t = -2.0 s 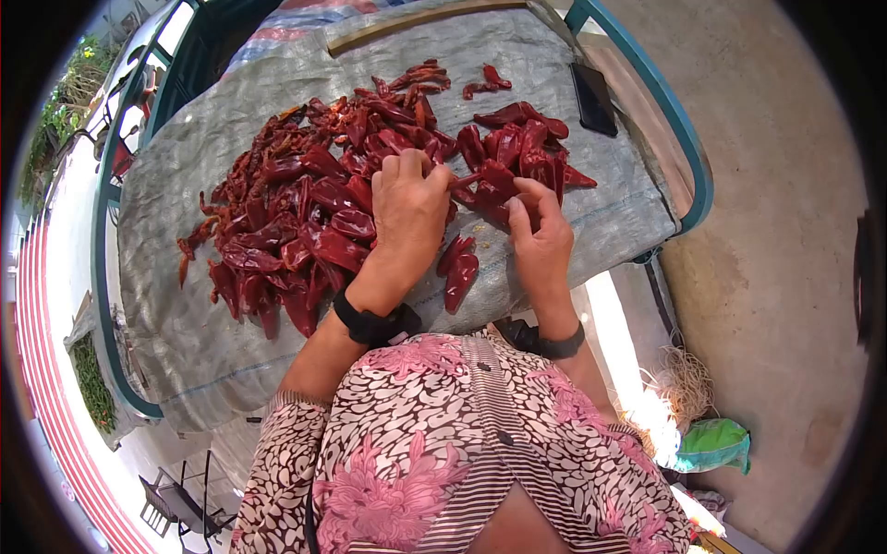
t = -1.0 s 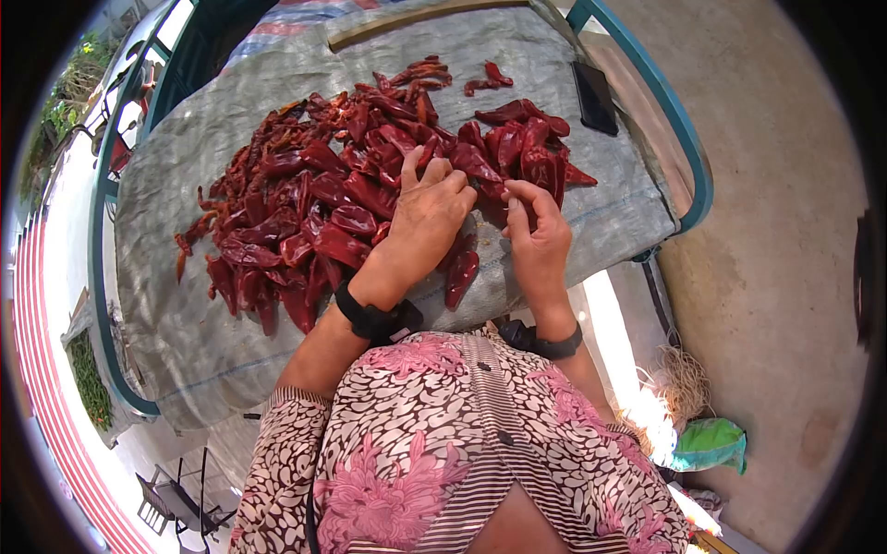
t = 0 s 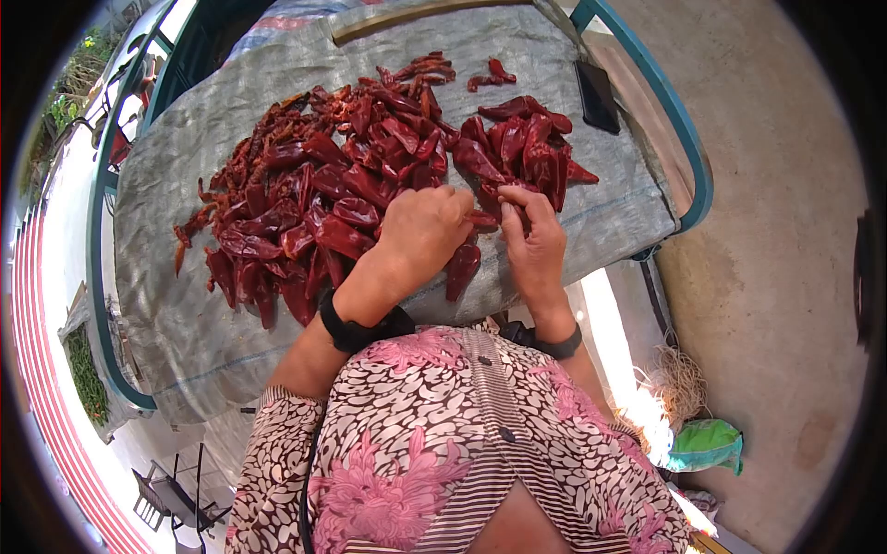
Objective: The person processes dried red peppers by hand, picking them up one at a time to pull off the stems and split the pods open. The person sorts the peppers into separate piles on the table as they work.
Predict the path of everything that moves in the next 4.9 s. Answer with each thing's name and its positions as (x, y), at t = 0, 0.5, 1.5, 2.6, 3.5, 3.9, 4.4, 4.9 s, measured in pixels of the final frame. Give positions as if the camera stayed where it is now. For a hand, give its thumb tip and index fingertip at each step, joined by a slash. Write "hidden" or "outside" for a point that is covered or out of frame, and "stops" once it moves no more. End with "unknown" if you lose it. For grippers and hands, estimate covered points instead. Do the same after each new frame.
short dried red pepper: (478, 220) (477, 221) (470, 160) hidden hidden hidden hidden hidden
left hand: (461, 225)/(459, 211) (456, 263)/(442, 241) (453, 233)/(454, 209) (459, 215)/(452, 190) (460, 202)/(448, 168) (466, 201)/(447, 181) (457, 202)/(441, 170) (458, 206)/(447, 174)
right hand: (504, 209)/(502, 191) (483, 256)/(489, 221) (486, 187)/(486, 169) (500, 150)/(492, 144) (481, 182)/(464, 168) (441, 108)/(434, 92) (466, 86)/(459, 81) (452, 109)/(456, 102)

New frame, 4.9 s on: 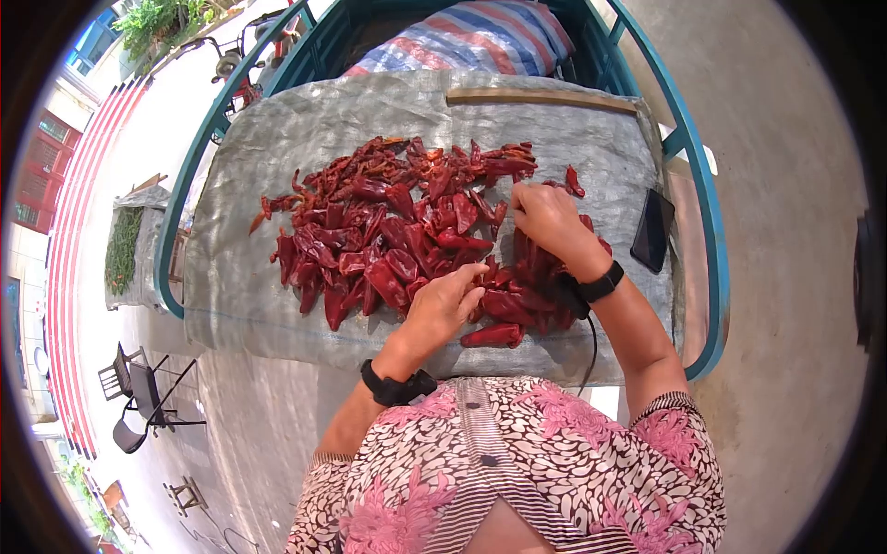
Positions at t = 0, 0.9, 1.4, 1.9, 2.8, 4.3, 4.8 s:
left hand: (480, 293)/(483, 264) (500, 299)/(502, 261) (486, 268)/(472, 281) (497, 305)/(494, 277) (491, 304)/(466, 272) (424, 297)/(426, 280) (422, 289)/(419, 254)
right hand: (514, 208)/(520, 203) (527, 186)/(522, 170) (494, 300)/(493, 293) (487, 231)/(489, 221) (475, 230)/(460, 218) (444, 252)/(434, 198) (453, 234)/(461, 219)

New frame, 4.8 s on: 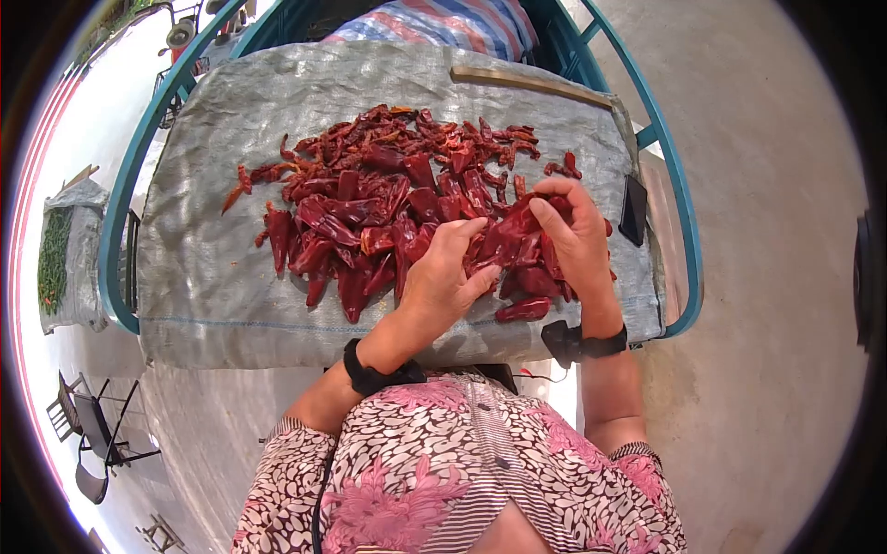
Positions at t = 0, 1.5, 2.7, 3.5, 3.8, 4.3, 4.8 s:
dark dried red pepper: hidden (516, 221) (543, 223) (555, 229) (538, 220) (546, 207) hidden
left hand: (487, 262)/(484, 225) (493, 223)/(469, 185) (470, 176)/(477, 166) (499, 212)/(504, 196) (516, 215)/(513, 204) (470, 204)/(479, 198) (504, 201)/(506, 186)
right hand: (533, 204)/(537, 190) (522, 235)/(514, 223) (547, 241)/(557, 233) (562, 244)/(569, 235) (552, 240)/(558, 234) (557, 224)/(568, 204) (531, 225)/(541, 207)

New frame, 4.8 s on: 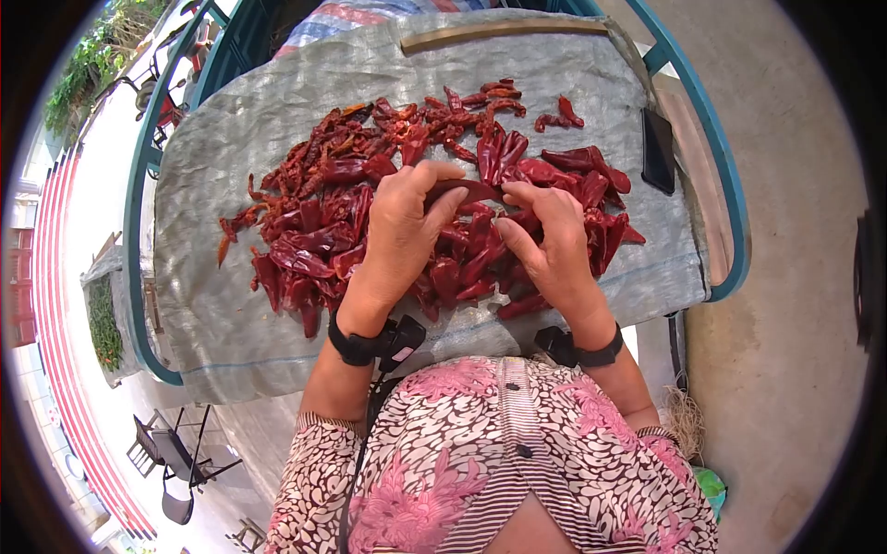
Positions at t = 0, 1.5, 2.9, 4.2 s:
left hand: (463, 197)/(461, 178) (429, 195)/(436, 171) (406, 240)/(397, 229) (445, 293)/(430, 265)
right hand: (501, 219)/(509, 195) (506, 218)/(507, 186) (484, 254)/(480, 228) (457, 304)/(446, 267)

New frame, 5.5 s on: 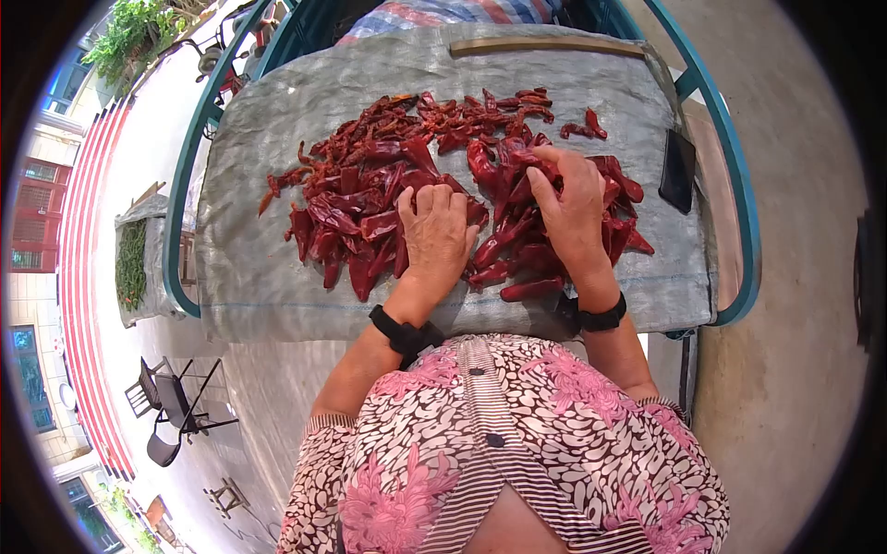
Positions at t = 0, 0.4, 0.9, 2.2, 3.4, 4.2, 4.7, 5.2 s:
wrinkled dried red pepper: hidden hidden hidden (493, 233) (460, 227) hidden hidden hidden
tapered dried red pepper: hidden hidden hidden hidden hidden (434, 251) (457, 250) hidden
left hand: (470, 229)/(462, 212) (468, 228)/(467, 216) (436, 197)/(447, 166) (480, 245)/(480, 231) (457, 244)/(457, 205) (429, 279)/(420, 275) (410, 248)/(389, 239) (400, 248)/(397, 236)
right hand: (533, 171)/(540, 151) (493, 220)/(495, 197) (513, 178)/(520, 156) (518, 222)/(522, 192) (476, 254)/(474, 228) (438, 247)/(443, 222) (478, 246)/(479, 225) (444, 269)/(445, 251)

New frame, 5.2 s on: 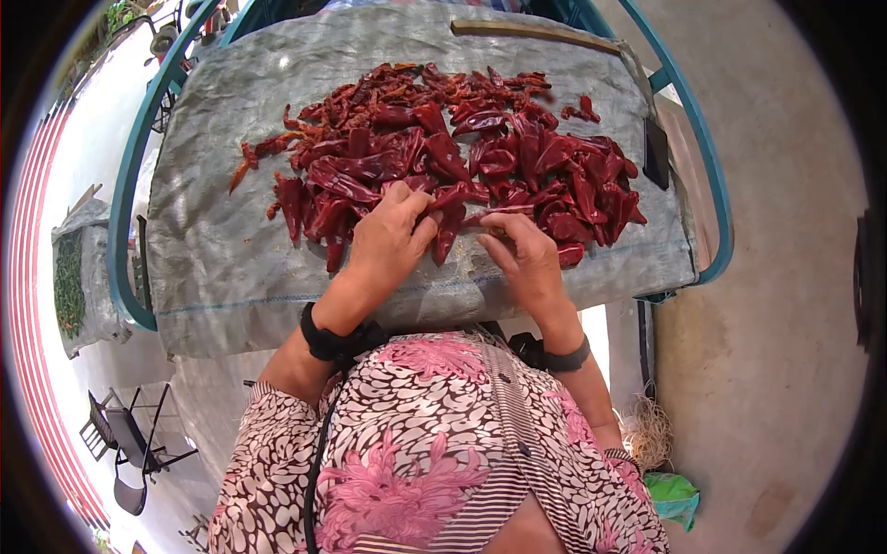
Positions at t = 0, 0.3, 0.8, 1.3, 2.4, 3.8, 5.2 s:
broad dried red pepper: hidden hidden (453, 216) (455, 199) (516, 198) hidden hidden
pointed dark red pepper: hidden hidden hidden hidden hidden (494, 201) (478, 187)
left hand: (434, 217)/(426, 203) (445, 230)/(444, 221) (444, 223)/(430, 204) (444, 215)/(443, 199) (446, 246)/(438, 227) (466, 211)/(467, 195) (432, 173)/(444, 155)
right hand: (482, 238)/(485, 218) (505, 210)/(515, 179) (545, 183)/(561, 162) (464, 206)/(464, 179) (534, 205)/(548, 178) (511, 191)/(509, 184) (497, 197)/(496, 181)

